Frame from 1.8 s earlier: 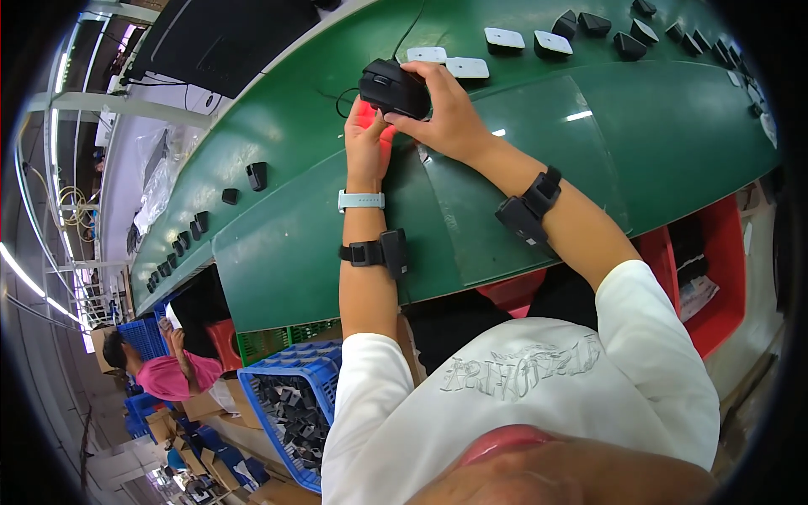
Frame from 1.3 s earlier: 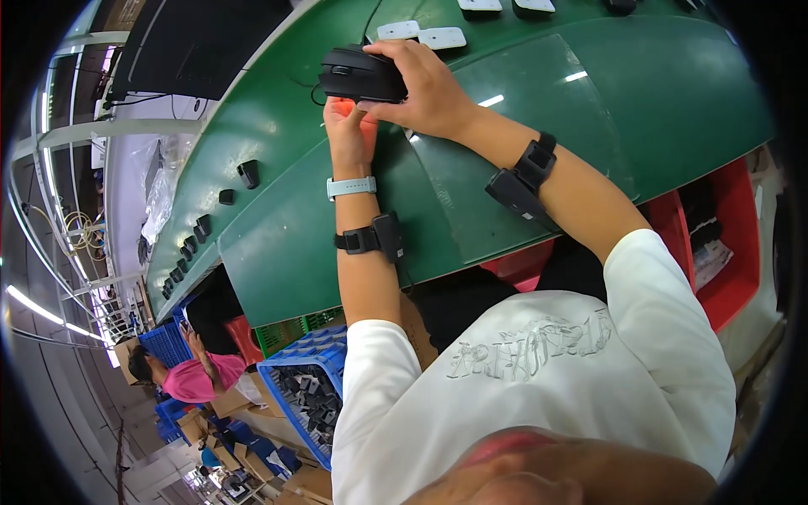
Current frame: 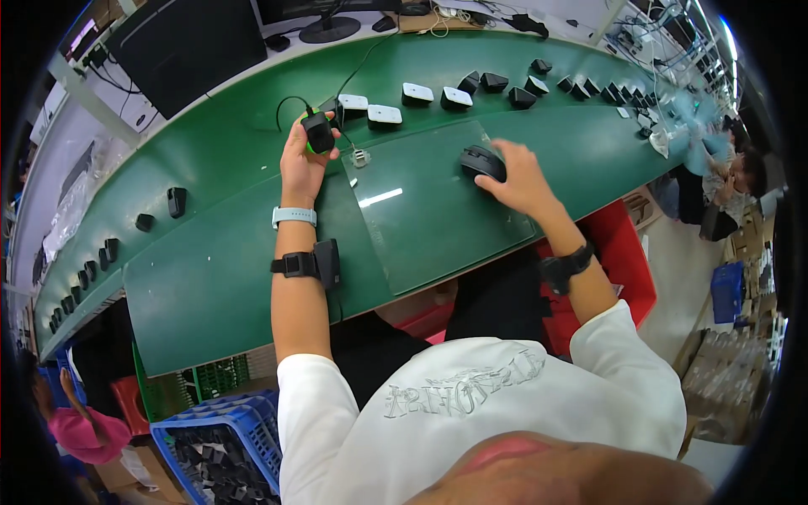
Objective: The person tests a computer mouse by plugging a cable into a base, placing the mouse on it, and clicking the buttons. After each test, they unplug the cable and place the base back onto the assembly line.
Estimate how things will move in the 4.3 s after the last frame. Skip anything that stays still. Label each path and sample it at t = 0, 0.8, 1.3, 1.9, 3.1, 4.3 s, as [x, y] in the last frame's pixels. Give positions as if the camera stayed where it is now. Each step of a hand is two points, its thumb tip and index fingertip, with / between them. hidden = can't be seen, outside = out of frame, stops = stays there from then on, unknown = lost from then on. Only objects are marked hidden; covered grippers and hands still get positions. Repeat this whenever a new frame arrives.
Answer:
black mouse charging base: [318, 131] [320, 139] [314, 136] [325, 140] [335, 131] [204, 184]
thin black cable: [289, 98] [291, 104] [284, 104] [306, 101] [316, 94] [336, 99]
left hand: [295, 123]/[315, 110] [299, 128]/[316, 119] [292, 127]/[321, 122] [308, 130]/[321, 124] [318, 127]/[327, 121] [219, 173]/[189, 171]

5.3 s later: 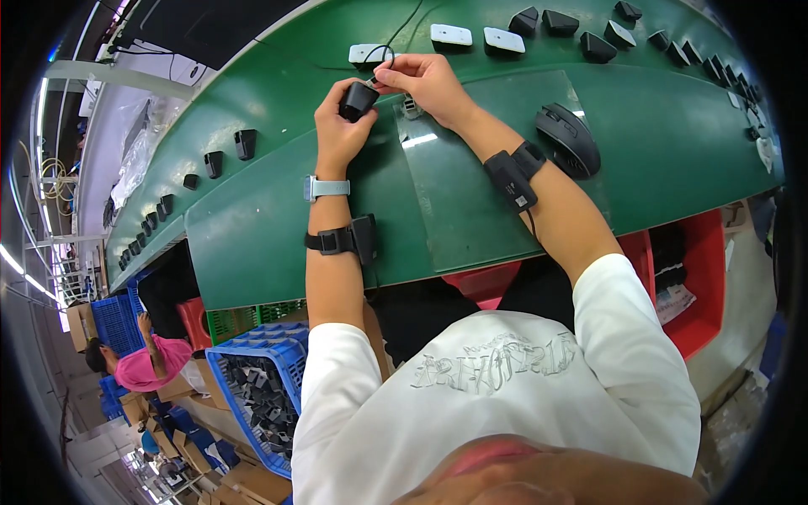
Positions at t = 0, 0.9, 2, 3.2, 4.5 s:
black computer mouse: [568, 140] [568, 140] [356, 80] [364, 80] [554, 116]
black mouse charging base: [357, 100] [335, 112] [327, 117] hidden [314, 120]
thin black cable: [380, 47] [335, 65] [305, 78] [312, 74] [311, 61]
left hand: [373, 107]/[358, 86] [383, 95]/[361, 89] [330, 84]/[347, 67] [337, 86]/[355, 69] [319, 81]/[345, 87]
right hand: [381, 73]/[375, 74] [410, 99]/[417, 64] [360, 91]/[373, 50] [365, 110]/[381, 57] [555, 133]/[570, 94]

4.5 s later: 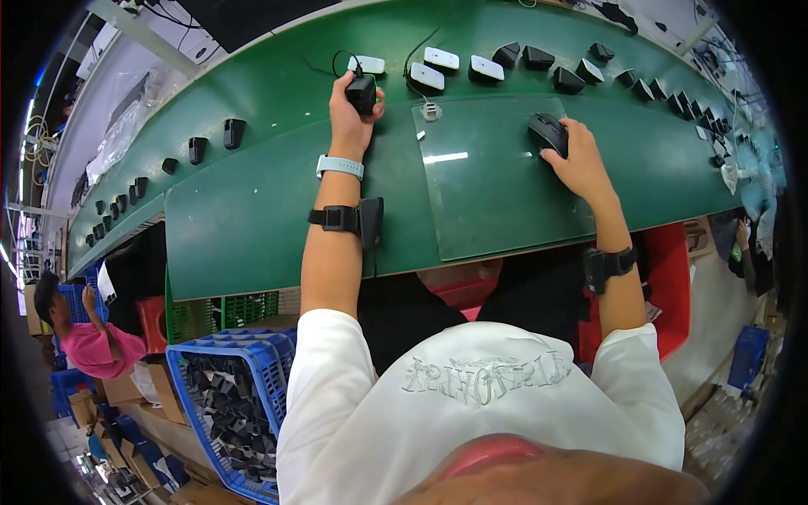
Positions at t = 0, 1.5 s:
thin black cable: [343, 53] [361, 56]
right hand: [547, 150]/[563, 119] [368, 113]/[378, 79]

